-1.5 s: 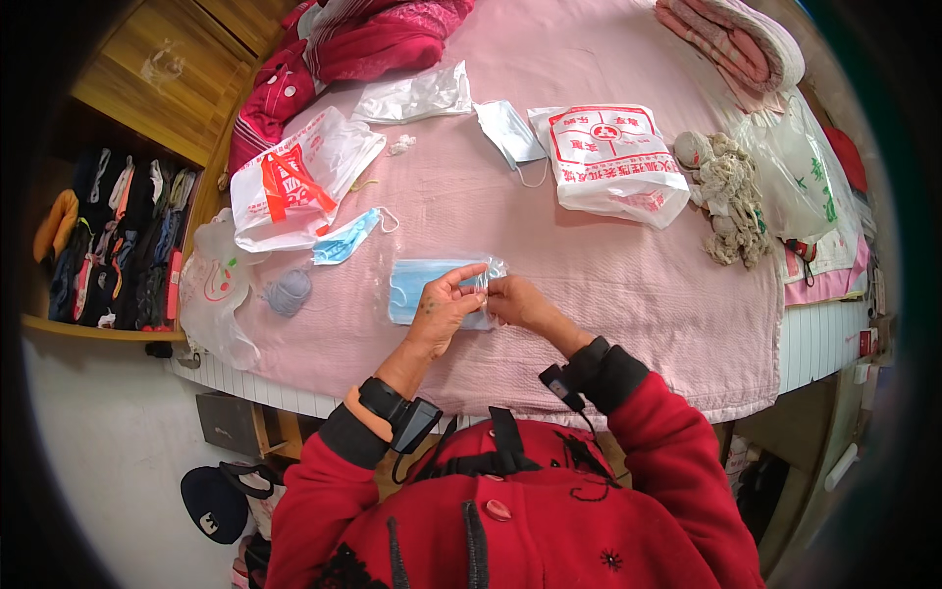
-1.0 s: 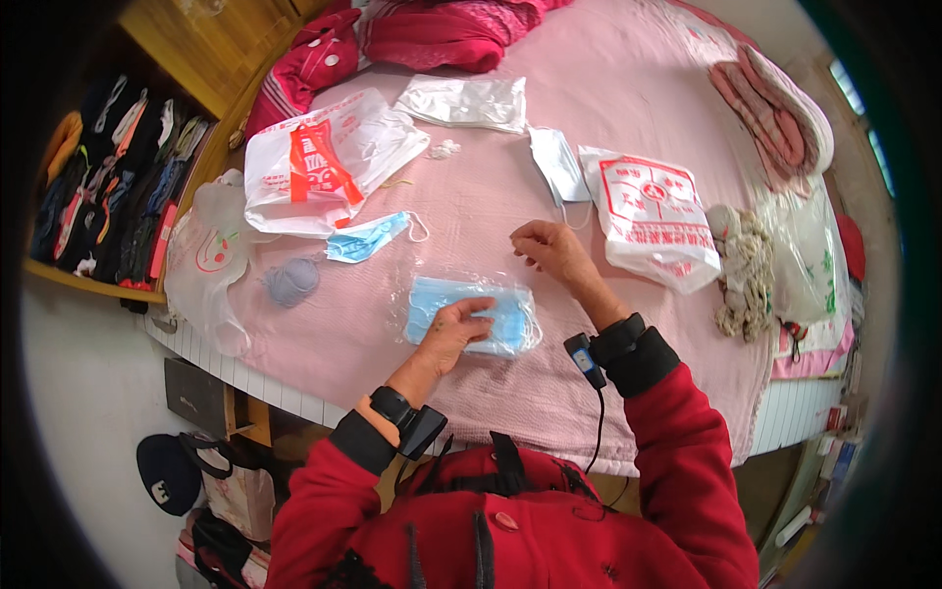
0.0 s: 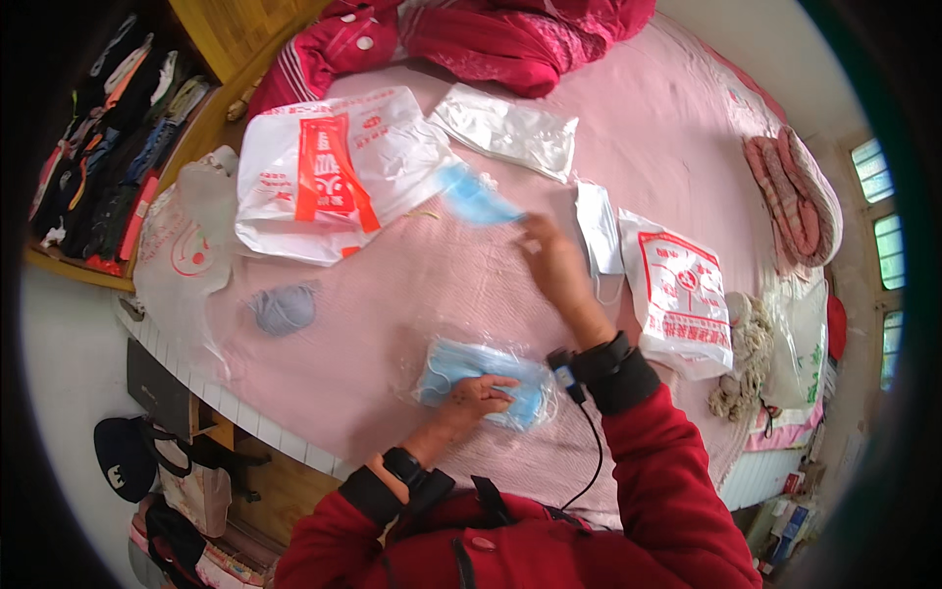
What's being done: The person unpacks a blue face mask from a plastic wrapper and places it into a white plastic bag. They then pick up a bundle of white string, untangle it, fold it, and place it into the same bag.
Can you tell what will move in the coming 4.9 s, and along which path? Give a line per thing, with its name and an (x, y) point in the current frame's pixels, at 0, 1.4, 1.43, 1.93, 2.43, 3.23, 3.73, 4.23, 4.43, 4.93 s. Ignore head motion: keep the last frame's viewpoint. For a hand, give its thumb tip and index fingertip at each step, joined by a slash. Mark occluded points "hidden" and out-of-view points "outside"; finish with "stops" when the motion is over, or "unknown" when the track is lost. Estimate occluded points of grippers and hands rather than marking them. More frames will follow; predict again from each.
clear pack of blue face masks: (483, 383) (471, 361) (471, 361) (472, 361) (499, 384) (515, 402) (514, 393) (506, 388) (516, 389) (520, 397)
loose blue face mask: (477, 197) (692, 475) (692, 476) (709, 480) (743, 441) stops
left hand: (507, 406)/(515, 385) (482, 374)/(487, 353) (481, 374)/(486, 352) (481, 371)/(485, 348) (513, 391)/(517, 362) (540, 421)/(546, 387) (548, 416)/(559, 391) (429, 354)/(421, 339) (428, 366)/(425, 360) (444, 406)/(436, 410)
right hand: (518, 246)/(523, 228) (671, 492)/(676, 485) (671, 492)/(675, 486) (694, 491)/(698, 484) (712, 458)/(709, 448) (548, 413)/(542, 397) (570, 392)/(569, 364) (553, 434)/(551, 429) (576, 422)/(573, 420) (583, 420)/(575, 417)

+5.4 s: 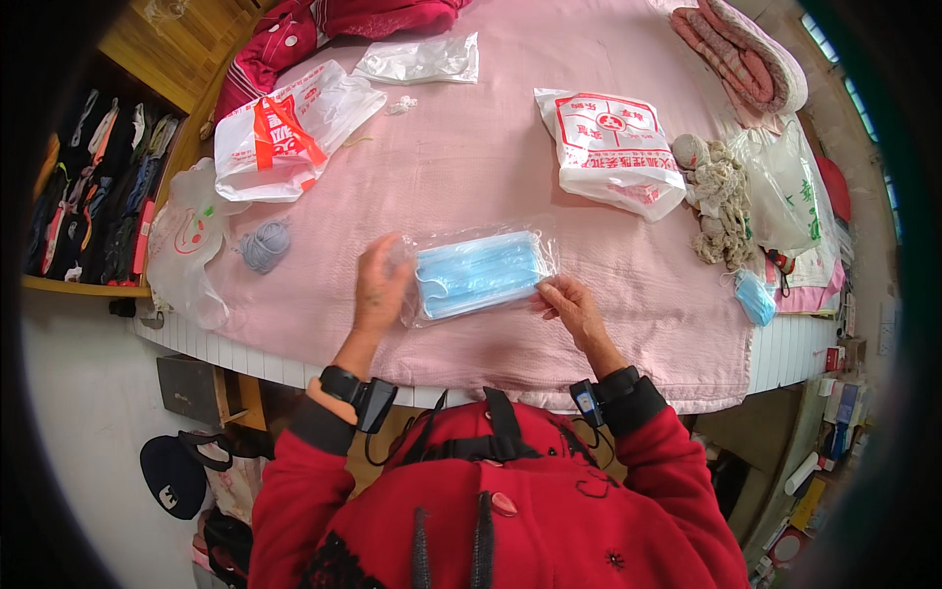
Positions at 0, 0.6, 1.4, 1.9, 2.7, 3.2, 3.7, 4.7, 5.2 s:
left hand: (416, 267)/(402, 244) (518, 305)/(529, 255) (516, 318)/(536, 279) (520, 320)/(530, 288) (510, 307)/(537, 273) (508, 312)/(532, 258) (508, 303)/(511, 248) (456, 313)/(451, 244) (422, 309)/(408, 247)
right hand: (545, 284)/(538, 287) (533, 288)/(529, 295) (535, 308)/(537, 311) (539, 270)/(537, 276) (559, 244)/(560, 242) (524, 314)/(539, 310) (562, 296)/(570, 280) (494, 314)/(500, 245) (540, 311)/(550, 254)

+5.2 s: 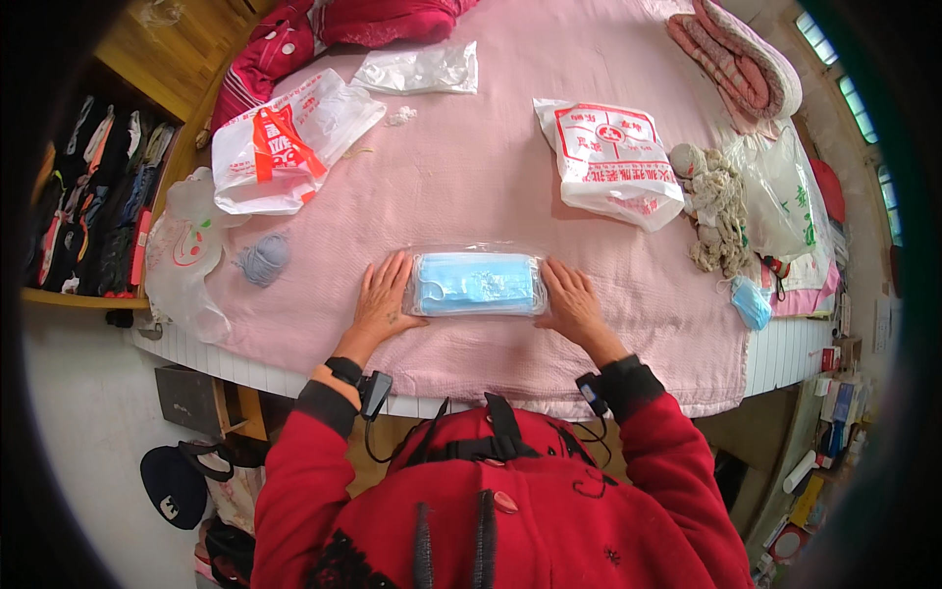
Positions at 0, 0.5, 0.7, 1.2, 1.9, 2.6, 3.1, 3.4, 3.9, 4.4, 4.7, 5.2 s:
clear pack of blue face masks: (475, 283) (479, 282) (481, 283) (458, 240) (426, 208) (432, 214) (452, 210) (442, 202) stops
white plastic bag with red grid print: (611, 159) (611, 159) (611, 159) (611, 159) (611, 159) (611, 159) (611, 159) (614, 151) (630, 144) (631, 146) (623, 152) (613, 168)
left hand: (424, 320)/(409, 259) (411, 279)/(416, 277) (423, 286)/(424, 281) (415, 239)/(411, 228) (428, 230)/(425, 225) (458, 253)/(461, 268) (506, 194)/(507, 189) (592, 213)/(606, 197) (608, 140)/(634, 120) (619, 156)/(646, 136) (640, 218)/(658, 205) (616, 253)/(639, 224)
right hand: (540, 321)/(550, 264) (550, 285)/(547, 289) (532, 293)/(537, 299) (506, 259)/(505, 251) (465, 225)/(468, 218) (481, 233)/(486, 225) (615, 241)/(616, 228) (637, 213)/(646, 189) (660, 189)/(673, 157) (662, 192)/(666, 168) (661, 219)/(659, 200) (606, 264)/(606, 243)

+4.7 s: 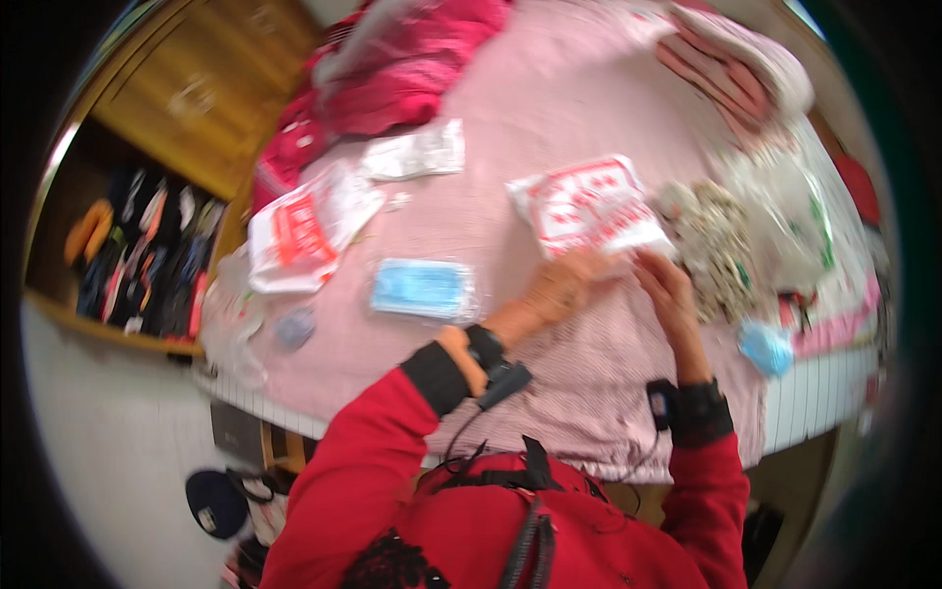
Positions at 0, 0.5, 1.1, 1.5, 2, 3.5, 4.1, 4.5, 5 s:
clear pack of blue face masks: (422, 289) (422, 289) (422, 289) (415, 288) (411, 307) (401, 317) (408, 315) (412, 310) (428, 315)
left hand: (601, 281)/(621, 263) (585, 317)/(606, 286) (435, 308)/(437, 285) (405, 314)/(414, 316) (414, 306)/(436, 306) (434, 348)/(446, 336) (426, 349)/(432, 340) (418, 344)/(423, 330) (432, 365)/(440, 341)
right hand: (636, 274)/(634, 254) (591, 325)/(592, 304) (538, 333)/(537, 314) (458, 272)/(471, 241) (456, 307)/(479, 294) (444, 350)/(446, 346) (455, 372)/(453, 364) (454, 375)/(456, 366) (443, 325)/(446, 315)

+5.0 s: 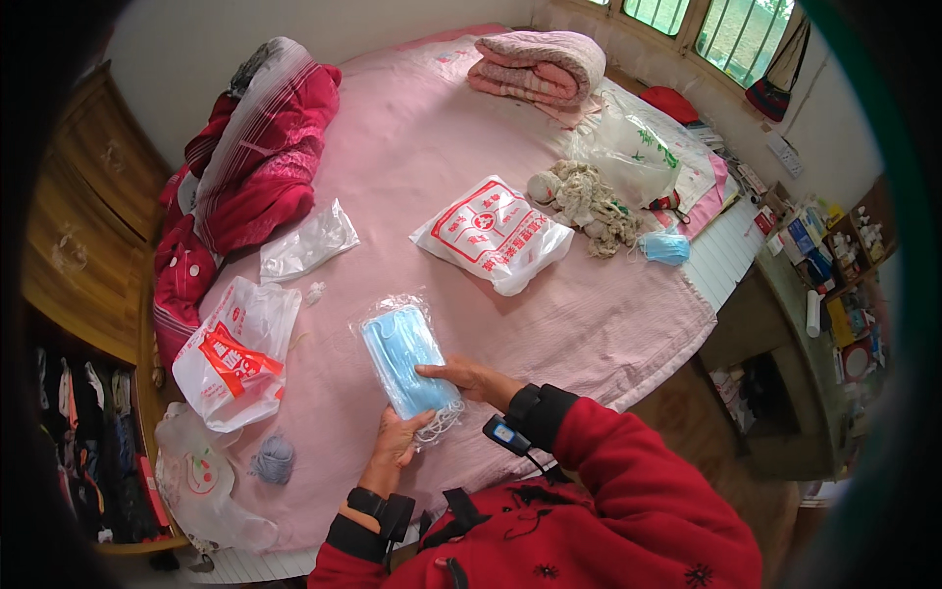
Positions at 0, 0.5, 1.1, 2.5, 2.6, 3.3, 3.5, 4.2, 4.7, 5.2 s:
clear pack of blue face masks: (408, 367) (473, 354) (614, 310) (508, 252) (506, 251) (506, 251) (506, 251) hidden hidden hidden
white plastic bag with red grid print: (493, 234) (493, 234) (499, 230) (502, 208) (500, 208) (494, 226) (494, 224) (482, 228) stops
left hand: (431, 413)/(422, 393) (480, 422)/(473, 384) (523, 284)/(507, 255) (509, 227)/(506, 225) (507, 227)/(503, 225) (532, 233)/(531, 237) (522, 228)/(520, 231) (501, 240)/(494, 237) (509, 278)/(456, 267) (500, 282)/(497, 291)
right hand: (423, 370)/(414, 367) (484, 376)/(475, 355) (626, 325)/(611, 308) (507, 223)/(501, 220) (506, 221)/(499, 218) (496, 214)/(485, 218) (496, 218)/(487, 227) (481, 224)/(474, 228) (495, 229)/(485, 233) (495, 253)/(486, 253)

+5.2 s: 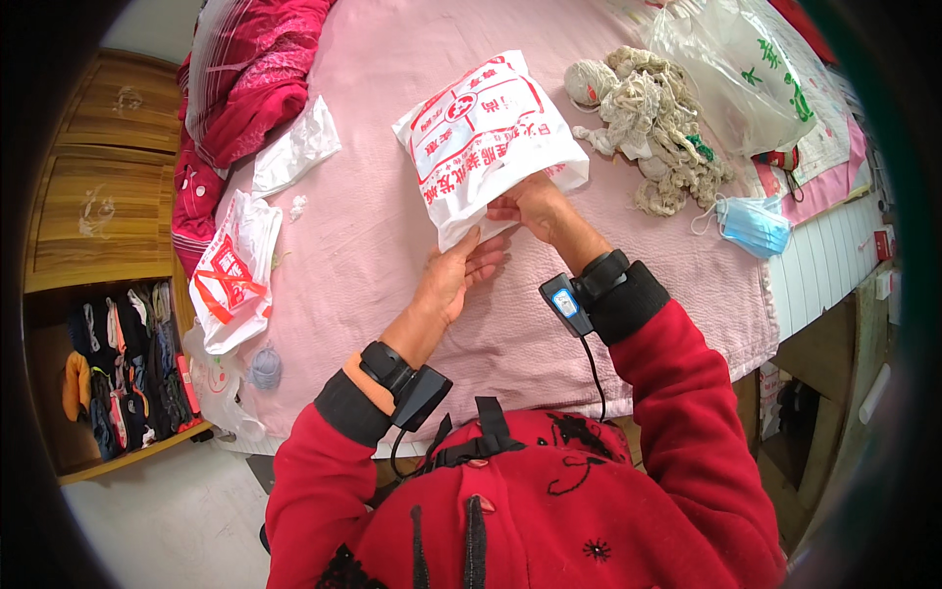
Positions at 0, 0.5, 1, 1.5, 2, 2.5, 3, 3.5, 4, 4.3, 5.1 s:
white plastic bag with red grid print: (486, 141) (486, 144) (484, 137) (481, 122) (479, 119) (483, 125) (482, 137) (463, 133) (416, 133) (420, 136) (422, 127)
left hand: (480, 228)/(486, 230) (476, 239)/(484, 239) (477, 245)/(485, 247) (454, 213)/(439, 189) (454, 221)/(451, 216) (459, 247)/(454, 219) (451, 181)/(471, 184) (459, 181)/(458, 171) (396, 183)/(388, 171) (395, 225)/(373, 201) (436, 213)/(435, 202)
right hand: (489, 178)/(483, 174) (485, 151)/(475, 156) unknown

